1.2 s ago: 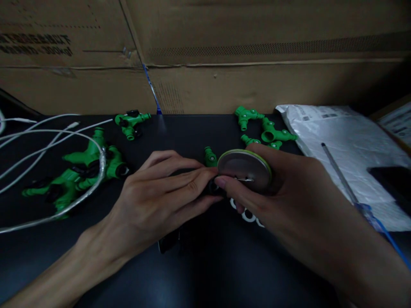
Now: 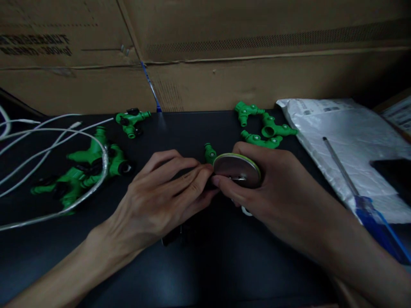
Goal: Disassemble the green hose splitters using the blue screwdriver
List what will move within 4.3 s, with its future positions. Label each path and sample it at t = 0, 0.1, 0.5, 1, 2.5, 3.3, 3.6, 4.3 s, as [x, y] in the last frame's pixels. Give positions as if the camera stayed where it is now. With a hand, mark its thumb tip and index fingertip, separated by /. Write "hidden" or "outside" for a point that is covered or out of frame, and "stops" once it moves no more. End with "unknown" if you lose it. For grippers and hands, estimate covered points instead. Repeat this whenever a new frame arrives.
round pin badge with green rim: [237, 171] [236, 170] [249, 163] [249, 170] [276, 152] [261, 152] [235, 165] [247, 157]
black threaded collar: [211, 182] [209, 182] [215, 179] [218, 184] [206, 165] [200, 156] [190, 168] [207, 161]
left hand: [205, 190]/[217, 183] [206, 188]/[219, 180] [216, 189]/[228, 178] [216, 190]/[225, 180] [216, 172]/[222, 151] [207, 170]/[207, 141] [201, 172]/[210, 153] [203, 176]/[209, 166]
right hand: [220, 178]/[233, 183] [220, 177]/[231, 182] [226, 175]/[244, 184] [222, 181]/[234, 186] [221, 173]/[240, 179] [220, 147]/[231, 141] [189, 176]/[200, 158] [205, 174]/[205, 152]

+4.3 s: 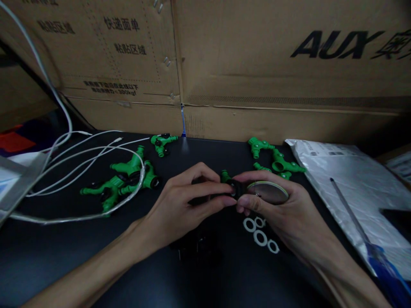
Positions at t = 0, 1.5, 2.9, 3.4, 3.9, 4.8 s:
round pin badge with green rim: [268, 192] [260, 194] [267, 204] [268, 208] [263, 202] [262, 196]
black threaded collar: [235, 189] [231, 194] [231, 198] [230, 197] [230, 196] [225, 186]
left hand: [230, 200]/[236, 193] [232, 205]/[241, 184] [224, 198]/[245, 188] unknown
right hand: [235, 199]/[233, 181] [242, 181]/[246, 180] [239, 202]/[241, 219] [237, 217]/[245, 222] [236, 197]/[238, 215] [238, 201]/[238, 207]

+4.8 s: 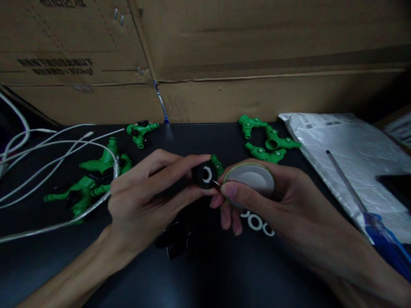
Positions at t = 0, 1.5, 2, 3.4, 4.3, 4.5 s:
round pin badge with green rim: [249, 182] [250, 176] [252, 171] [238, 190] [236, 183] [239, 181]
black threaded collar: [204, 175] [219, 190] [223, 183] [207, 178] [203, 173] [206, 176]
white ring washer: [207, 175] hidden [224, 183] [209, 176] [205, 172] [208, 175]
left hand: [208, 184]/[216, 157] [220, 198]/[225, 197] [227, 212]/[215, 170] [204, 182]/[222, 168] [203, 181]/[208, 161] [204, 183]/[210, 165]
right hand: [216, 193]/[219, 200] [220, 194]/[228, 178] [226, 178]/[231, 172] [214, 192]/[217, 208] [215, 183]/[212, 198] [219, 181]/[215, 195]

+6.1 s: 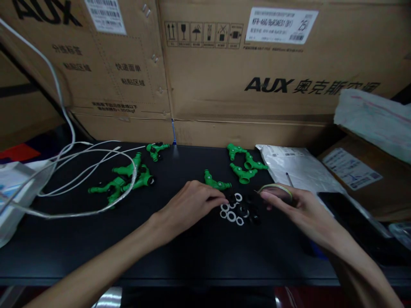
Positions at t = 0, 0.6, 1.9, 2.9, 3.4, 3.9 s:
round pin badge with green rim: [275, 193] [282, 199] [225, 174] [221, 171] stops
green Y-shaped hose splitter: [216, 182] [220, 187] [197, 196] [193, 196] stops
left hand: [228, 200]/[230, 201] [221, 192]/[223, 185] [204, 173]/[208, 178] [205, 172]/[205, 180] [201, 172]/[197, 181] [203, 173]/[199, 183]
right hand: [259, 195]/[256, 199] [267, 195]/[265, 200] [205, 179]/[210, 180] [208, 172]/[211, 181] [205, 179]/[211, 187] [204, 178]/[211, 188]

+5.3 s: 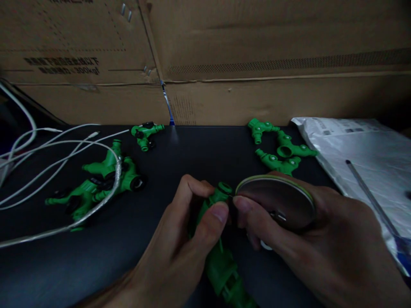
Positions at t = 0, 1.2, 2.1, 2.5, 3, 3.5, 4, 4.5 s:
round pin badge with green rim: [276, 202] [280, 202] [281, 206] [282, 208] [270, 222] [268, 231] [267, 239] [280, 243]
green Y-shaped hose splitter: [217, 252] [216, 261] [216, 256] [222, 256] [218, 259] [217, 262] [217, 264] [220, 265]
left hand: [224, 197]/[213, 207] [227, 204]/[220, 224] [222, 200]/[214, 215] [225, 199]/[216, 215] [222, 195]/[225, 221] [219, 194]/[236, 203] [219, 199]/[233, 218] [224, 201]/[233, 215]
right hand: [223, 203]/[248, 230] [239, 209]/[251, 241] [236, 214]/[252, 241] [236, 205]/[248, 233] [237, 212]/[229, 232] [238, 226]/[220, 229] [254, 249]/[223, 220] [268, 261]/[233, 221]

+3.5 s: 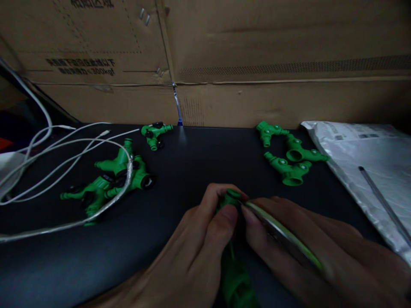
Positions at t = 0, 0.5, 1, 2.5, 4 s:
round pin badge with green rim: [283, 235] [283, 243] [296, 248] hidden hidden
green Y-shaped hose splitter: [231, 264] [232, 266] [235, 266] [225, 213] [386, 160]
left hand: [233, 196]/[248, 205] [233, 200]/[246, 220] [238, 203]/[246, 218] [204, 152]/[213, 176] outside/[347, 255]
right hand: [251, 228]/[233, 230] [269, 253]/[237, 222] [284, 266]/[245, 223] [320, 204]/[300, 214] unknown

